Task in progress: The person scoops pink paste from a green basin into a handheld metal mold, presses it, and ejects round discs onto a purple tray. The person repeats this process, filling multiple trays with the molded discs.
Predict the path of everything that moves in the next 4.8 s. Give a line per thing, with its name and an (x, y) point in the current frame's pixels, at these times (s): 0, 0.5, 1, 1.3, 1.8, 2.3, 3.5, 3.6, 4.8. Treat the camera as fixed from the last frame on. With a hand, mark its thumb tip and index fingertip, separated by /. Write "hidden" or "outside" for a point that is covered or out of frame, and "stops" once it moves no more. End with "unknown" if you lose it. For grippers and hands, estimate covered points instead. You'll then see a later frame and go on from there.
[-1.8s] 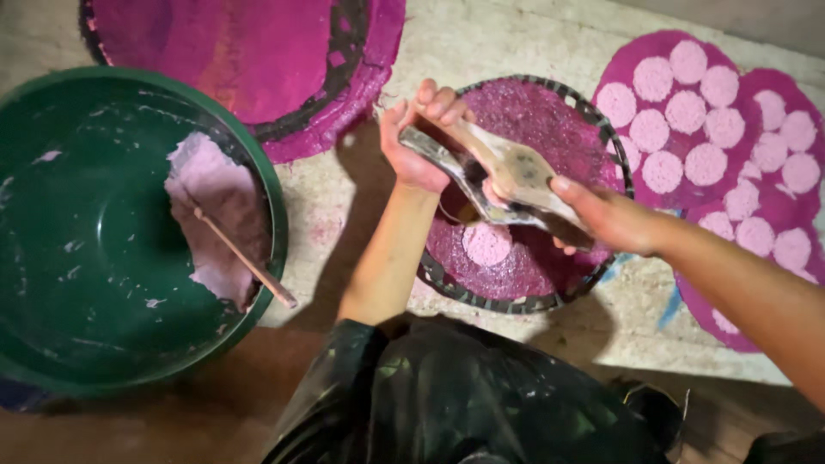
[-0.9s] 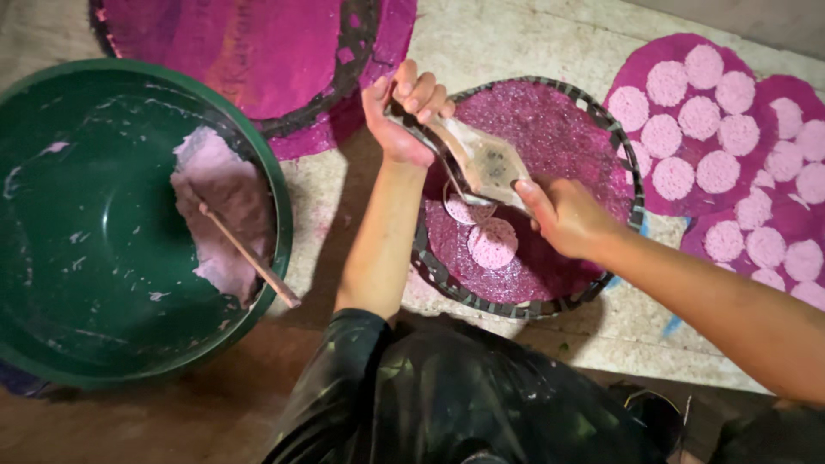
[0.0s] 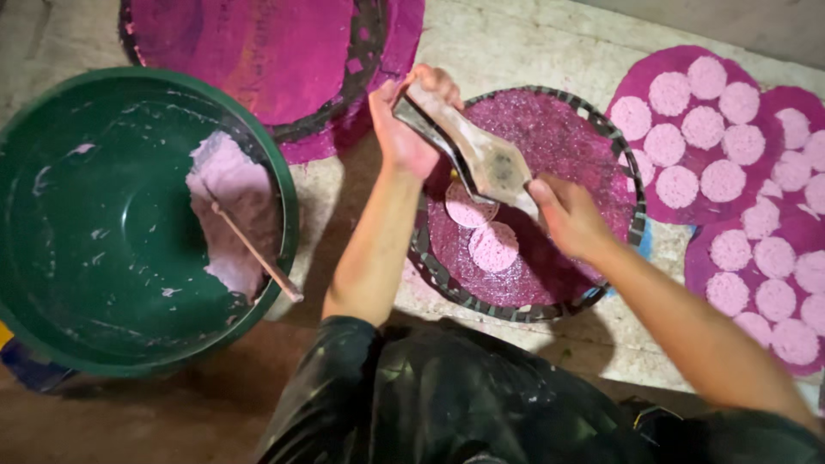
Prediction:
metal hand press mold: (490, 168) (625, 198) (672, 231) (691, 249) (549, 325) outside (40, 348) (48, 346) (94, 287)
wooden spatula stick: (254, 250) (254, 250) (254, 250) (254, 250) (254, 250) (254, 250) (215, 139) (209, 137) (164, 185)
white plastic ring: (472, 204) (477, 195) (479, 196) (487, 162) (503, 87) stops
left hand: (393, 91)/(420, 101) (458, 211)/(467, 174) (472, 229)/(474, 151) (485, 194)/(488, 125) (543, 328)/(559, 302) (375, 460)/(405, 439) (78, 319)/(8, 318) (83, 320)/(20, 313) (124, 290)/(82, 255)
right hand: (531, 184)/(535, 205) (652, 244)/(605, 208) (696, 279)/(644, 229) (707, 300)/(659, 250) (597, 386)/(625, 325) outside (230, 149)/(232, 136) (222, 150)/(218, 138) (138, 262)/(124, 254)

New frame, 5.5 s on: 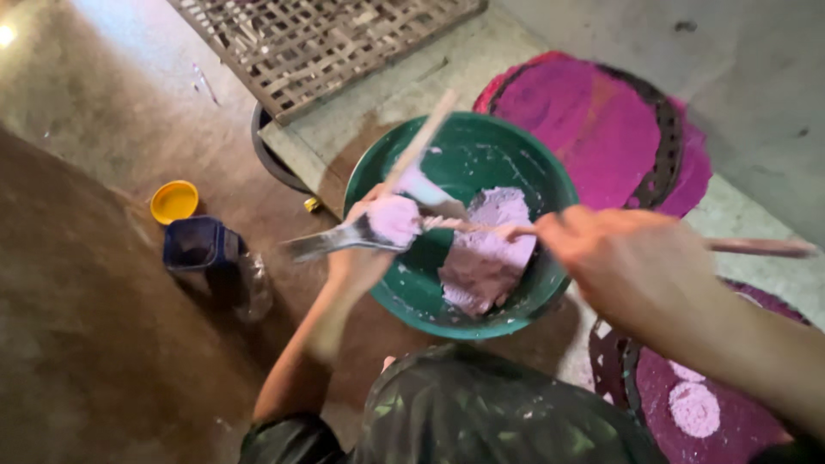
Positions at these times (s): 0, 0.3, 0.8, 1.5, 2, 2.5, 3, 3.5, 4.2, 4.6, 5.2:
metal hand press mold: (389, 219) (426, 241) (436, 247) (428, 255) (430, 240) (401, 207) (423, 189) (411, 196) (349, 195) (639, 353) outside
wooden spatula stick: (619, 238) (608, 211) (597, 239) (544, 264) (554, 247) (484, 219) (493, 241) (556, 233) (539, 246) (550, 236) (550, 236)
left hand: (422, 236)/(423, 210) (446, 244)/(450, 219) (454, 268)/(456, 232) (446, 261)/(445, 215) (454, 249)/(446, 191) (419, 208)/(403, 179) (438, 202)/(417, 166) (419, 234)/(430, 206) (364, 229)/(370, 194) (582, 381)/(613, 343) outside
right hand: (561, 255)/(544, 245) (554, 250)/(534, 237) (534, 273)/(526, 259) (493, 278)/(488, 263) (492, 261)/(491, 249) (489, 245)/(463, 195) (493, 254)/(489, 223) (559, 244)/(542, 217) (542, 258)/(527, 236) (823, 397)/(803, 260) outside

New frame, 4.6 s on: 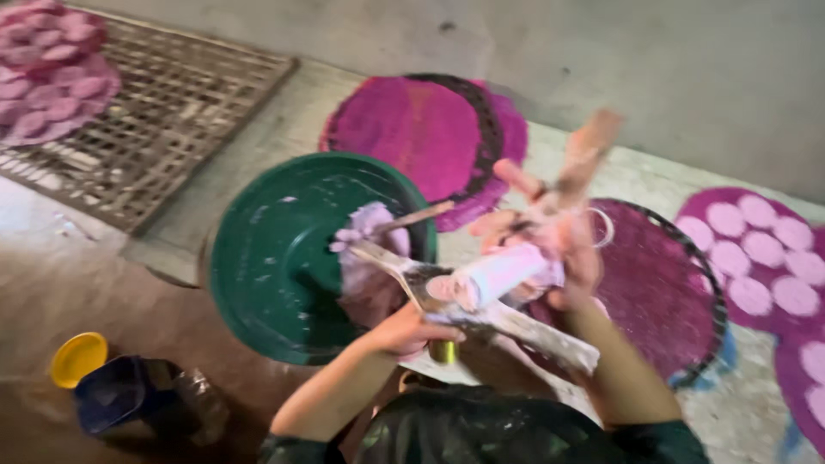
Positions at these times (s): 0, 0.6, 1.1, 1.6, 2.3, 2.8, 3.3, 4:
metal hand press mold: (470, 294) (628, 341) (685, 359) (745, 379) (665, 327) (598, 284) (579, 282) (575, 281)
white plastic ring: (594, 228) (594, 228) (594, 228) (594, 228) (551, 289) stops
round black tray with purple liner: (625, 294) (625, 294) (606, 302) (612, 301) (604, 275) stops
left hand: (458, 338)/(473, 293) (609, 382)/(640, 337) (553, 230)/(554, 216) (526, 315)/(509, 287) (556, 324)/(557, 296) (514, 215)/(535, 213) (497, 223)/(511, 225) (497, 210)/(515, 221)
right hand: (554, 264)/(515, 169) (659, 375)/(688, 314) (670, 436)/(658, 401) (701, 437)/(691, 400) (647, 378)/(627, 360) (640, 301)/(618, 344) (612, 294)/(628, 347) (608, 296)/(611, 337)

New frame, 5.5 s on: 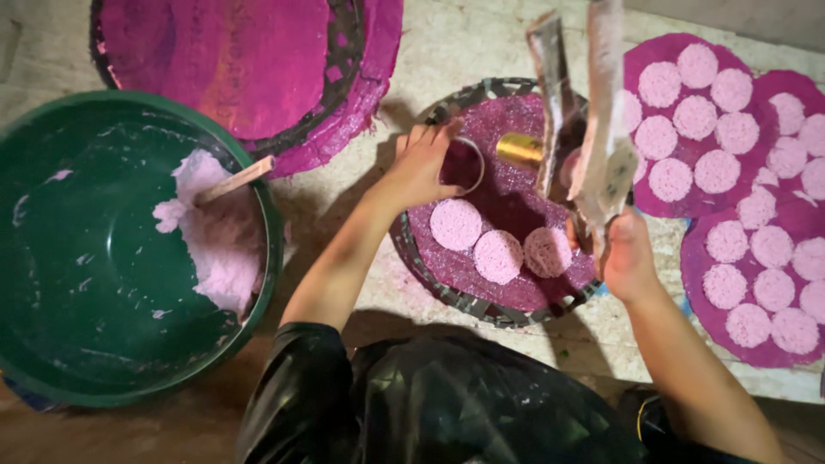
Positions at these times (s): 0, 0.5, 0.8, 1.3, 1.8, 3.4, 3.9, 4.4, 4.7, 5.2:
metal hand press mold: (590, 168) (501, 155) (467, 154) (472, 140) (479, 134) (544, 289) outside outside outside outside
wooden spatula stick: (229, 184) (229, 184) (229, 184) (229, 184) (229, 184) (229, 184) (229, 184) (229, 184) (169, 176) (272, 162)
white plastic ring: (458, 166) (515, 87) stops
left hand: (459, 197)/(456, 119) (377, 62)/(410, 88) (342, 72)/(373, 100) (361, 59)/(385, 88) (365, 51)/(392, 76) (542, 282)/(578, 235) outside outside outside outside
right hand: (627, 226)/(573, 203) (546, 160)/(545, 211) (505, 163)/(524, 205) (510, 153)/(519, 173) (518, 143)/(532, 175) (583, 360)/(610, 308) outside (0, 405)/outside outside (142, 267)/(121, 264)

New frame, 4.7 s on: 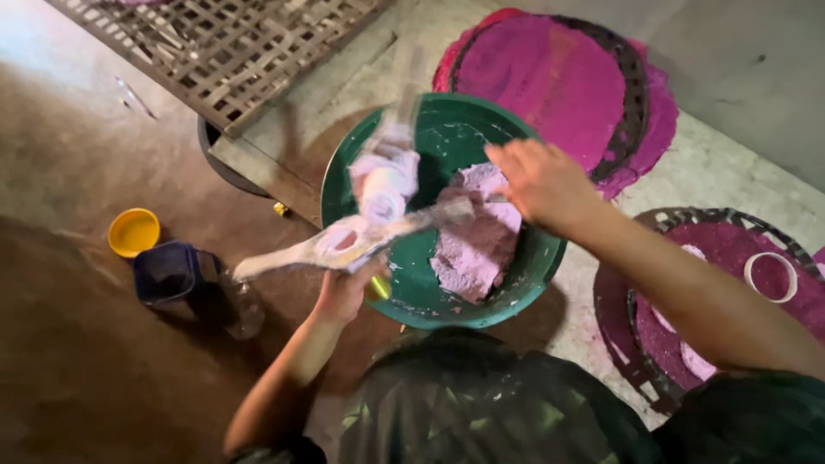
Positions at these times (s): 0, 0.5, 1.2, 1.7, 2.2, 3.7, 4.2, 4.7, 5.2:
metal hand press mold: (361, 232) (328, 245) (325, 232) (325, 233) (328, 229) (416, 246) (412, 243) (385, 243) (356, 206)
wooden spatula stick: (509, 189) (552, 219) (603, 271) (595, 279) (545, 258) (522, 231) (519, 233) (559, 203) (451, 230)
left hand: (386, 261)/(385, 234) (365, 248)/(346, 228) (351, 219)/(317, 201) (351, 220)/(316, 201) (357, 217)/(321, 197) (436, 249)/(423, 212) (428, 246)/(412, 190) (411, 227)/(392, 185) (368, 196)/(335, 169)
right hand: (498, 195)/(500, 157) (520, 238)/(491, 228) (559, 289)/(523, 274) (566, 316)/(513, 282) (515, 280)/(500, 267) (483, 268)/(478, 258) (472, 267)/(472, 254) (512, 247)/(499, 232) (459, 252)/(429, 213)

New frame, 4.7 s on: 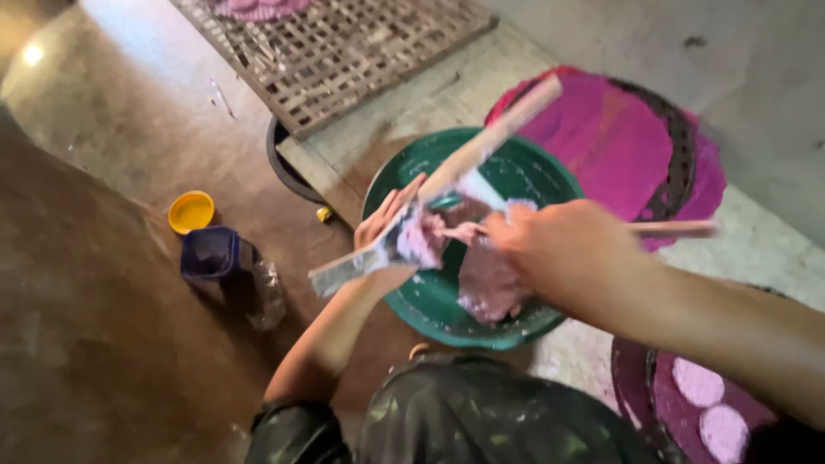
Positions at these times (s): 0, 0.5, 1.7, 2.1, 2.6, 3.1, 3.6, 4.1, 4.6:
metal hand press mold: (412, 235) (394, 201) (387, 175) (420, 153) (437, 151) (464, 220) (651, 433) outside outside
wooden spatula stick: (580, 231) (475, 245) (570, 170) (500, 192) (498, 178) (603, 266) stops
round black tray with purple liner: (735, 387) (735, 387) (735, 387) (735, 387) (735, 387) (735, 387) (735, 387) (735, 387) (699, 405)
left hand: (438, 226)/(428, 183) (406, 195)/(383, 165) (400, 219)/(411, 180) (454, 190)/(449, 155) (462, 188)/(457, 148) (467, 254)/(479, 242) (620, 442)/(635, 424) outside (650, 300)/(653, 295)
right hand: (526, 253)/(516, 237) (478, 259)/(457, 218) (554, 178)/(546, 143) (492, 195)/(495, 166) (494, 184)/(493, 168) (582, 248)/(602, 199) outside outside outside

